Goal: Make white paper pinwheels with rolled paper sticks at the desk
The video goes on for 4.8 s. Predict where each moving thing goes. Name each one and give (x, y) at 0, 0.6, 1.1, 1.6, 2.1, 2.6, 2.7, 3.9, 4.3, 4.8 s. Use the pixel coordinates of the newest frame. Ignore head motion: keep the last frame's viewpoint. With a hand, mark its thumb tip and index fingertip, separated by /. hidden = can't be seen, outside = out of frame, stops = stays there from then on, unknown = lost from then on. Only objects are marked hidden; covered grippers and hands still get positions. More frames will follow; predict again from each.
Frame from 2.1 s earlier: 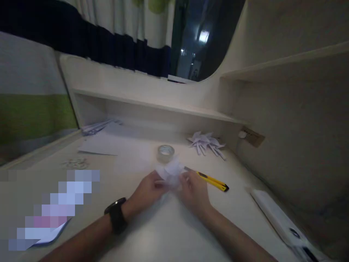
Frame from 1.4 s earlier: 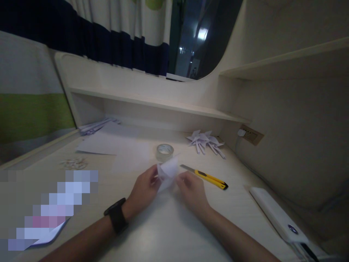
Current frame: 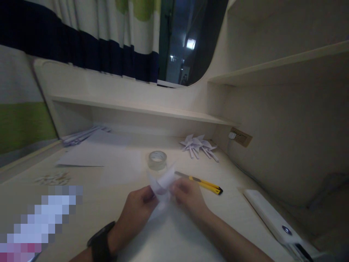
white paper pinwheel head: (162, 188) (161, 188) (161, 188) (161, 187) (161, 188) (161, 189) (161, 189) (162, 196) (161, 204) (161, 202)
right hand: (170, 187)/(173, 192) (170, 185)/(173, 193) (171, 184)/(174, 192) (170, 186)/(174, 193) (171, 185)/(173, 192) (171, 188)/(170, 193) (171, 188)/(169, 193) (172, 192)/(172, 198) (171, 199)/(168, 203) (173, 198)/(167, 197)

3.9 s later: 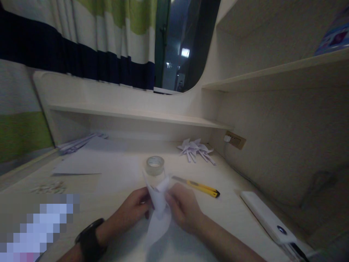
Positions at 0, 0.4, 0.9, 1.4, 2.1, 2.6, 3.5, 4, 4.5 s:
white paper pinwheel head: (159, 202) (158, 209) (158, 207) (161, 203) (157, 209) (164, 201) (185, 177) (205, 163) (203, 164)
left hand: (157, 201)/(161, 202) (162, 204)/(164, 207) (163, 204)/(166, 206) (162, 198)/(161, 203) (159, 203)/(161, 205) (159, 200)/(158, 203) (177, 165)/(178, 171) (171, 175)/(163, 179) (162, 181)/(162, 180)
right hand: (169, 197)/(169, 203) (168, 204)/(165, 208) (170, 203)/(163, 202) (169, 198)/(166, 199) (164, 202)/(164, 204) (172, 193)/(168, 196) (186, 172)/(184, 174) (210, 164)/(204, 168) (204, 166)/(202, 166)

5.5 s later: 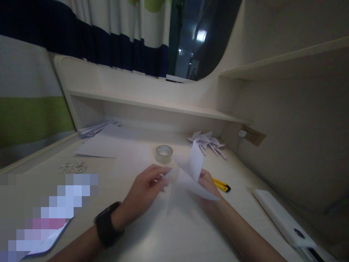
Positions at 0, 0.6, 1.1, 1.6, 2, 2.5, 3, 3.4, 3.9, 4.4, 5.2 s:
white paper pinwheel head: (190, 177) (189, 176) (184, 179) (184, 178) (185, 180) (184, 182) (184, 180) (180, 183) (181, 181) (180, 182) (177, 186)
rolled white paper stick: (167, 176) (164, 192) (160, 209) (160, 209) (164, 214) (170, 218) (170, 216) (172, 221) (170, 222) (177, 224) (175, 227)
left hand: (167, 180)/(173, 172) (167, 174)/(171, 170) (175, 178)/(181, 174) (175, 177)/(181, 173) (176, 180)/(179, 175) (176, 181)/(178, 174) (176, 182)/(179, 176) (176, 183)/(179, 175) (174, 180)/(180, 181) (173, 179)/(172, 188) (171, 181)/(172, 191)
right hand: (185, 178)/(184, 173) (187, 177)/(185, 172) (186, 175)/(184, 173) (187, 175)/(184, 174) (188, 176)/(186, 176) (188, 178)/(188, 177) (187, 178)/(187, 178) (184, 180)/(184, 183) (186, 180)/(186, 183) (185, 181)/(185, 186) (183, 185)/(182, 190)

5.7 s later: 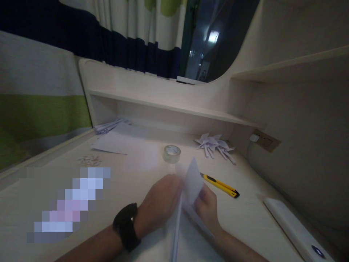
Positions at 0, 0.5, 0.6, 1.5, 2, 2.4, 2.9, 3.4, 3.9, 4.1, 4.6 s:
white paper pinwheel head: (190, 189) (189, 186) (188, 185) (187, 187) (187, 186) (187, 186) (186, 185) (187, 183) (186, 181) (191, 181) (195, 172)
rolled white paper stick: (178, 227) (168, 225) (168, 225) (171, 226) (172, 225) (179, 226) (177, 224) (171, 213) (173, 215) (178, 210) (175, 196)
left hand: (180, 188)/(178, 196) (180, 187)/(177, 194) (180, 183)/(177, 193) (179, 189)/(179, 193) (180, 188)/(173, 193) (185, 190)/(181, 197) (183, 189)/(180, 195) (181, 178)/(182, 187) (186, 183)/(190, 183) (189, 188)/(192, 177) (185, 192)/(189, 191)
right hand: (189, 190)/(189, 192) (187, 188)/(187, 193) (187, 187)/(187, 191) (186, 187)/(184, 186) (190, 187)/(187, 190) (190, 187)/(187, 189) (191, 184)/(188, 187) (195, 176)/(192, 177) (197, 179)/(191, 176) (201, 177)/(197, 176) (205, 172)/(201, 171)

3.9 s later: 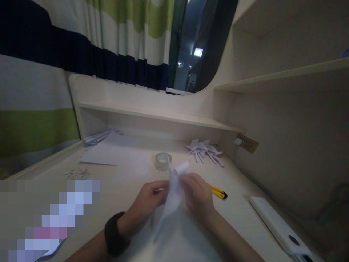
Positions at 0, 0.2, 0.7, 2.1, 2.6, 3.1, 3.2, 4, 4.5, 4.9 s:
white paper pinwheel head: (174, 186) (179, 186) (182, 177) (173, 160) (175, 166) (179, 169) (181, 170) (180, 163) (175, 159) (174, 160)
rolled white paper stick: (162, 221) (167, 215) (165, 202) (166, 186) (167, 197) (166, 196) (167, 196) (167, 190) stops
left hand: (174, 188)/(178, 188) (176, 192)/(181, 182) (174, 197)/(178, 196) (168, 184)/(171, 181) (175, 194)/(176, 197) (171, 191)/(174, 187) (172, 192)/(175, 187) (170, 188)/(172, 186) stops
right hand: (184, 184)/(179, 181) (188, 181)/(184, 180) (191, 176)/(188, 176) (189, 177)/(187, 181) (169, 193)/(172, 209) (196, 171)/(192, 166) (198, 169)/(192, 165) (202, 166)/(201, 161) (176, 184)/(176, 197) (191, 176)/(191, 167)

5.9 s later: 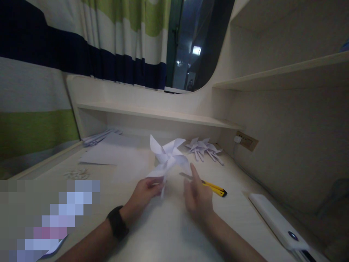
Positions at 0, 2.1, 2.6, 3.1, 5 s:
white paper pinwheel head: (168, 156) hidden (192, 145) stops
rolled white paper stick: (164, 183) hidden (191, 154) stops
square white paper sheet: (133, 167) (133, 167) (133, 167) (132, 161) (164, 197)
left hand: (168, 185)/(170, 182) (171, 195)/(175, 196) (170, 197)/(174, 197) (147, 179)/(147, 171) (143, 177)/(141, 182)

